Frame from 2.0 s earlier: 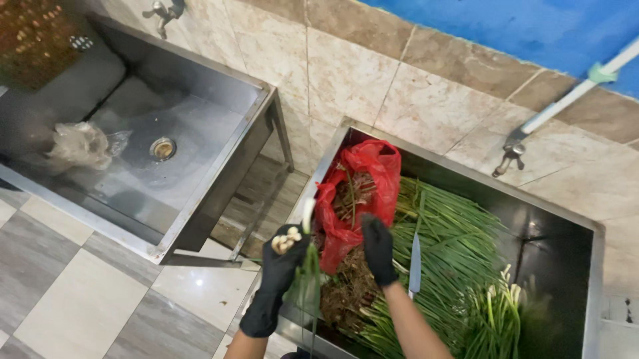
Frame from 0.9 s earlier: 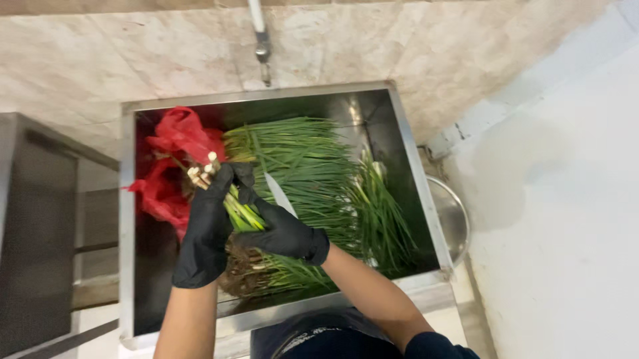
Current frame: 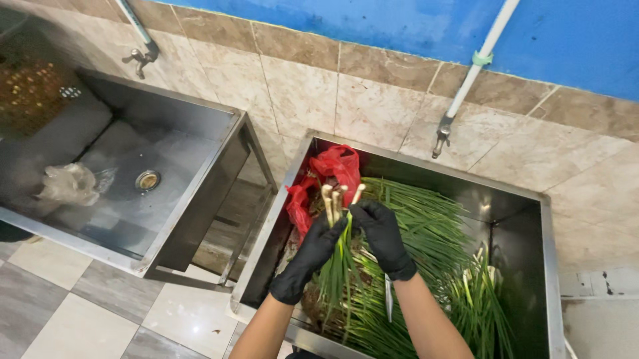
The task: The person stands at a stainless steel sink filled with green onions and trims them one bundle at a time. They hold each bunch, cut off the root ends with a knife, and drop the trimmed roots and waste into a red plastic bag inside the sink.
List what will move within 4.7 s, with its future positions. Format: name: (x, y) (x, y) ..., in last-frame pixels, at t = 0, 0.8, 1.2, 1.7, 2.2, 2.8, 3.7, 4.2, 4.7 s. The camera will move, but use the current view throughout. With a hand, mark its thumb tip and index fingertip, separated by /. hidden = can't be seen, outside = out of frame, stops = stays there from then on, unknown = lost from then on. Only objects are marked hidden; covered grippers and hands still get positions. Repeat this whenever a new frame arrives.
bunch of green onions: (339, 239) (324, 228) (313, 243) (300, 246) (300, 252) (306, 254) (304, 255) (300, 252) (297, 250)
left hand: (343, 221)/(346, 213) (339, 211)/(336, 198) (322, 219)/(321, 218) (306, 220)/(307, 221) (302, 224)/(308, 226) (309, 230)/(310, 230) (307, 232)/(308, 232) (310, 228)/(310, 230) (297, 234)/(305, 226)
right hand: (355, 210)/(354, 215) (345, 194)/(343, 196) (337, 195)/(337, 196) (307, 213)/(307, 214) (348, 179)/(342, 190) (319, 205)/(323, 192) (329, 197)/(328, 194) (320, 200)/(318, 194) (322, 185)/(326, 188)

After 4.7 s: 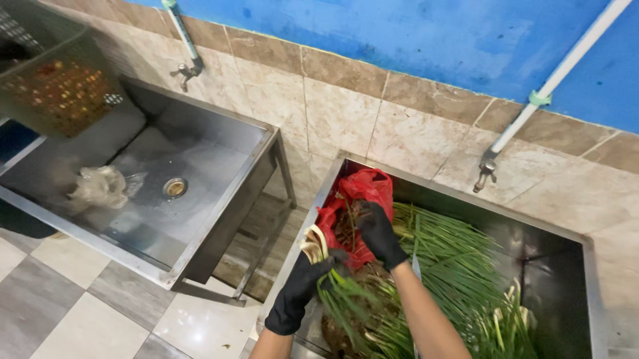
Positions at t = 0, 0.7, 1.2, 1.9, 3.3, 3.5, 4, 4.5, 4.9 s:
bunch of green onions: (332, 277) (347, 277) (335, 283) (254, 296) (413, 297) (395, 300) (260, 245) (347, 260) (330, 248)
single green onion: hidden hidden hidden hidden hidden (409, 290) (422, 256) (362, 251) (339, 245)
left hand: (332, 260)/(339, 253) (357, 249)/(354, 249) (344, 251)/(350, 250) (244, 266)/(250, 263) (430, 280)/(430, 286) (416, 282)/(421, 278) (289, 216)/(293, 204) (368, 240)/(368, 235) (342, 226)/(346, 226)
right hand: (357, 211)/(361, 213) (371, 226)/(369, 233) (359, 225)/(357, 224) (385, 195)/(382, 199) (442, 278)/(439, 274) (427, 269)/(425, 264) (422, 230)/(422, 227) (376, 216)/(372, 215) (355, 215)/(356, 216)

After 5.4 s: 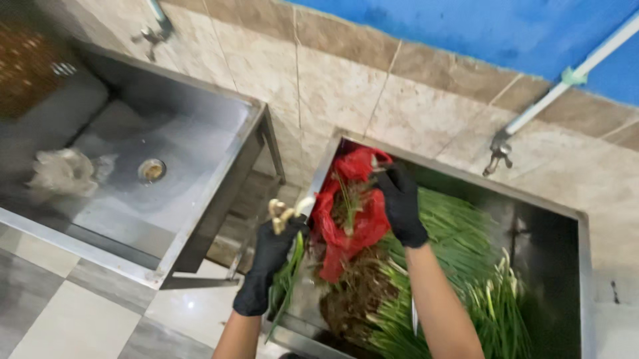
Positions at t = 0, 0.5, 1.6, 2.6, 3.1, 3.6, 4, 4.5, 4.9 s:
bunch of green onions: (288, 249) (283, 259) (396, 242) (238, 282) (320, 257) (403, 275) (400, 278) (384, 284) (364, 274)
single green onion: (298, 247) (314, 253) (437, 243) (267, 255) (344, 247) hidden hidden hidden hidden
single green onion: hidden hidden hidden hidden hidden hidden hidden (405, 270) (384, 260)
left hand: (300, 223)/(301, 221) (296, 229)/(297, 229) (418, 201)/(409, 207) (229, 246)/(226, 254) (323, 237)/(322, 230) (408, 233)/(424, 235) (414, 244)/(423, 246) (411, 264)/(410, 257) (391, 253)/(390, 250)
right hand: (382, 177)/(378, 174) (351, 227)/(348, 220) (466, 270)/(439, 266) (394, 228)/(383, 225) (364, 251)/(351, 228) (486, 294)/(486, 282) (414, 265)/(415, 257) (418, 249)/(416, 244) (409, 238)/(410, 222)

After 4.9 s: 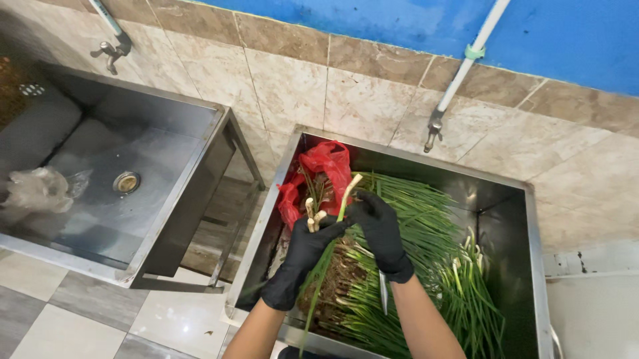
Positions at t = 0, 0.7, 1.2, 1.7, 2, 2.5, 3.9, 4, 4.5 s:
bunch of green onions: (318, 249) (290, 233) (291, 240) (284, 244) (287, 248) stops
single green onion: (334, 234) (305, 224) (300, 234) stops
left hand: (340, 228)/(340, 225) (310, 212)/(314, 214) (303, 220)/(305, 230) (300, 218)/(301, 229) (300, 220)/(305, 230) (307, 222)/(310, 219) stops
right hand: (354, 211)/(355, 197) (328, 176)/(325, 180) (310, 198)/(311, 194) (319, 194)/(321, 188) (309, 204)/(308, 207) (314, 202)/(309, 202) (312, 198)/(314, 195) (312, 197)/(310, 199) (322, 191)/(315, 196)

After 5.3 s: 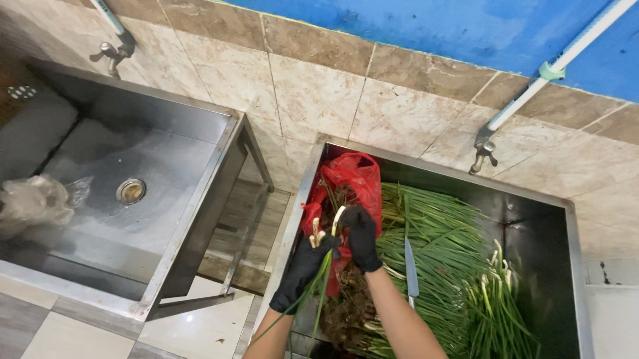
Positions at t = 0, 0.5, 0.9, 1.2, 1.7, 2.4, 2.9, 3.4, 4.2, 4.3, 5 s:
bunch of green onions: (315, 267) (310, 255) (313, 237) (327, 247) (251, 272) (353, 263) (389, 277) (354, 272) (341, 282) (342, 282) (343, 274)
single green onion: (329, 256) (321, 239) (330, 215) (340, 219) (251, 239) (457, 255) hidden hidden hidden hidden hidden
left hand: (333, 240)/(337, 243) (315, 219)/(317, 225) (311, 191)/(317, 193) (330, 197)/(335, 203) (230, 228)/(233, 233) (365, 235)/(373, 226) (395, 251)/(410, 249) (360, 249)/(369, 248) (350, 258)/(361, 261) (351, 260)/(361, 260) (356, 249)/(360, 251)
right hand: (352, 211)/(348, 216) (342, 217)/(317, 228) (371, 251)/(356, 249) (378, 264)/(372, 260) (351, 190)/(348, 177) (455, 268)/(452, 256) (397, 301)/(393, 278) (379, 273)/(378, 261) (363, 252)/(360, 253) (363, 251)/(361, 250) (367, 254)/(362, 242)

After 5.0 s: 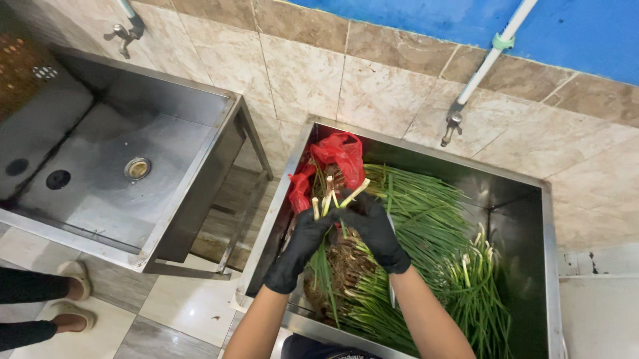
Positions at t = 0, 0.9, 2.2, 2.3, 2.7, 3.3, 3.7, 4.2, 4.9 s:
bunch of green onions: (321, 234) (330, 240) (296, 235) (299, 236) (290, 233) (302, 247) (299, 240) (302, 236) (292, 202)
single green onion: (337, 211) (341, 219) (303, 215) (306, 215) (296, 214) (311, 231) (308, 234) (307, 232) (440, 143)
left hand: (335, 213)/(339, 216) (342, 216)/(348, 218) (303, 215)/(302, 208) (306, 218)/(302, 210) (301, 216)/(299, 212) (309, 218)/(316, 217) (304, 216)/(309, 230) (306, 211)/(315, 214) (302, 183)/(308, 178)
right hand: (342, 214)/(339, 204) (471, 284)/(495, 264) (329, 187)/(322, 191) (325, 192)/(322, 197) (351, 159)/(352, 167) (312, 201)/(314, 205) (322, 190)/(317, 199) (325, 194)/(318, 191) (466, 95)/(454, 93)

